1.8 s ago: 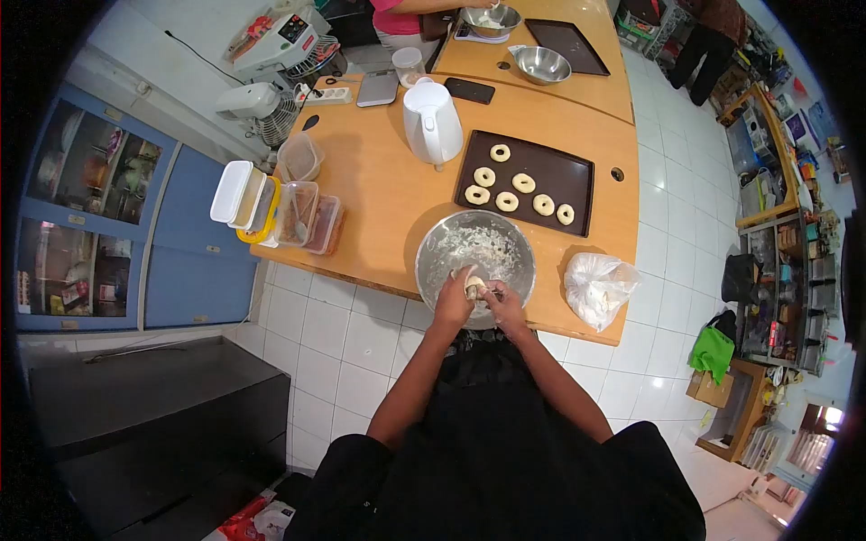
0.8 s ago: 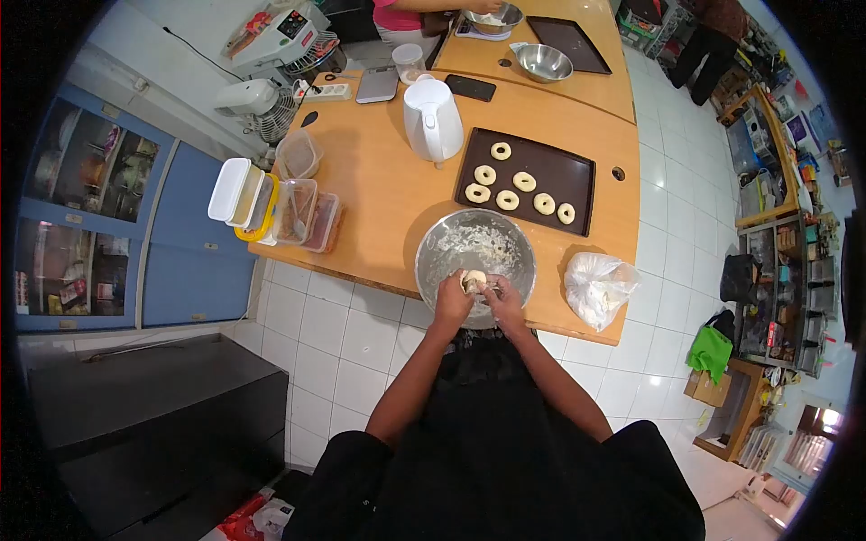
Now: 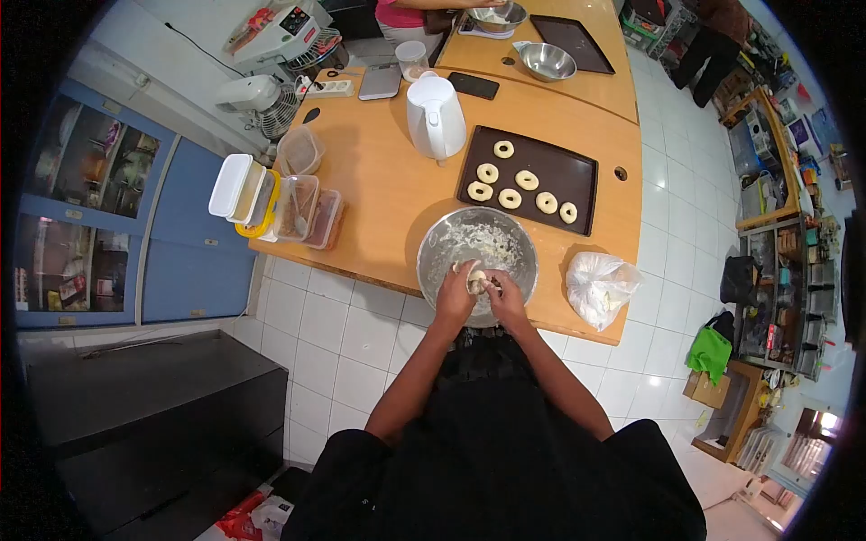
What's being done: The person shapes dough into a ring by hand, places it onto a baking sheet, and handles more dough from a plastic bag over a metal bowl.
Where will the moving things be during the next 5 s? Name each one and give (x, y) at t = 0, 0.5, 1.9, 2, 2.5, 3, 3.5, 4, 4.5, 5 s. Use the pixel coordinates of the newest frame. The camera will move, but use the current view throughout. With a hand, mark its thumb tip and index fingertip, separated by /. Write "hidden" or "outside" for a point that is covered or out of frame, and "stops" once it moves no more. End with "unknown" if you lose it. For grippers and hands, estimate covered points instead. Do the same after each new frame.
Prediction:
left hand: (475, 284)/(472, 264) (477, 283)/(474, 265) (471, 291)/(476, 273) (473, 292)/(478, 272) (474, 297)/(489, 275) (472, 294)/(480, 275) (478, 291)/(473, 277) (477, 292)/(481, 274) (480, 295)/(479, 283) (475, 291)/(476, 272)

